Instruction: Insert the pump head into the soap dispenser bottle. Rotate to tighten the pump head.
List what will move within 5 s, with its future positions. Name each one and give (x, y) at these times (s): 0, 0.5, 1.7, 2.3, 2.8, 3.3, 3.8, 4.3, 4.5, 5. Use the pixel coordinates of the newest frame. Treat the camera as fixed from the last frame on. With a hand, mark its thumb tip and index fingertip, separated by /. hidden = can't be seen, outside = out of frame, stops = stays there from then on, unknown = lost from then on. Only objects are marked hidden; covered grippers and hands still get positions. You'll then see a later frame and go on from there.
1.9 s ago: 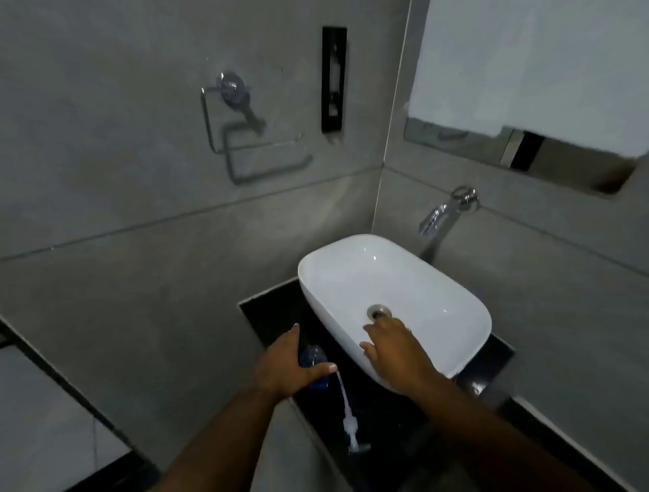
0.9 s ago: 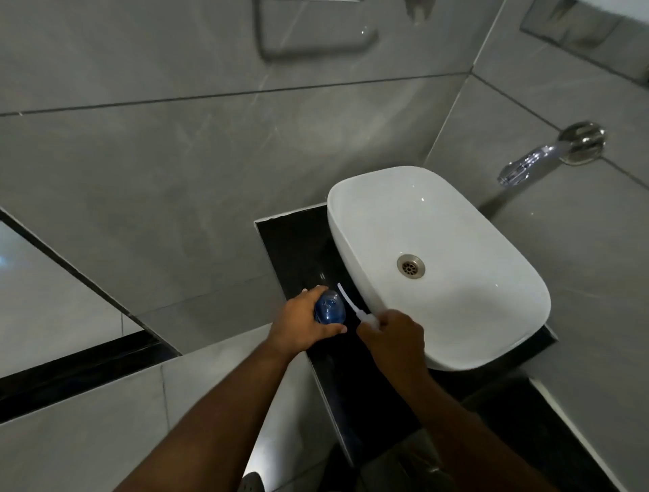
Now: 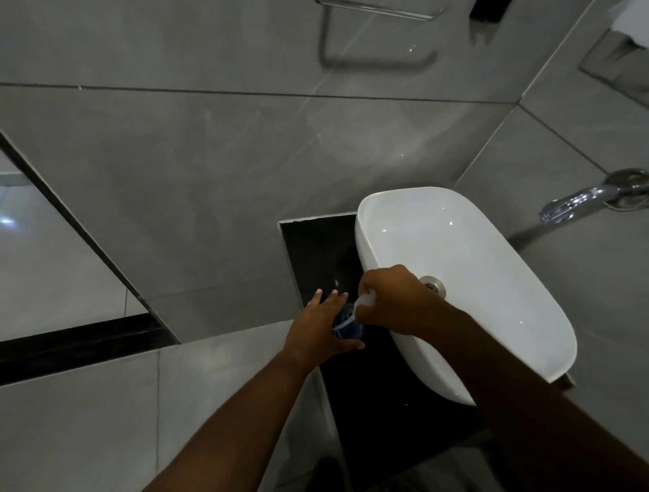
white soap pump head with tube: (367, 299) (374, 290) (357, 306) stops
right hand: (356, 309)/(360, 294) (360, 299)/(368, 286) (346, 320)/(356, 304) (348, 326)/(349, 303) (356, 323)/(365, 314) (352, 316)/(356, 305) (347, 316)/(359, 313) (348, 315)/(357, 313) (347, 318)/(353, 308) (349, 316)/(360, 316)

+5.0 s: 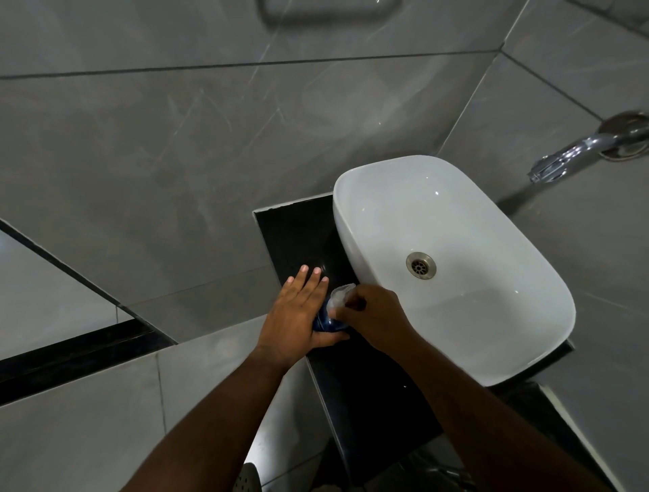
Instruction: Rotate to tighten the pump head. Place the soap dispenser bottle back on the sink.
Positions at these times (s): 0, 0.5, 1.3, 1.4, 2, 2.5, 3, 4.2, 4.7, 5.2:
white soap pump head with tube: (339, 298) (338, 298) (339, 302) (340, 301) (337, 303) (337, 304) (335, 307) (335, 302) (333, 302) (301, 224)
blue soap dispenser bottle: (329, 319) (329, 318) (331, 318) (330, 317) (328, 318) (327, 319) (331, 318) (327, 318) (328, 320) (298, 242)
left hand: (348, 330)/(325, 277) (348, 331)/(327, 277) (349, 331)/(326, 279) (350, 332)/(326, 279) (347, 330)/(327, 276) (347, 331)/(330, 281) (350, 331)/(330, 278) (349, 330)/(329, 280) (344, 340)/(319, 283) (312, 258)/(297, 229)
right hand: (330, 308)/(343, 306) (331, 311)/(333, 304) (332, 309)/(329, 294) (329, 308)/(335, 302) (327, 311)/(332, 298) (327, 311)/(335, 290) (349, 317)/(328, 289) (332, 316)/(332, 298) (331, 312)/(337, 298) (305, 234)/(305, 229)

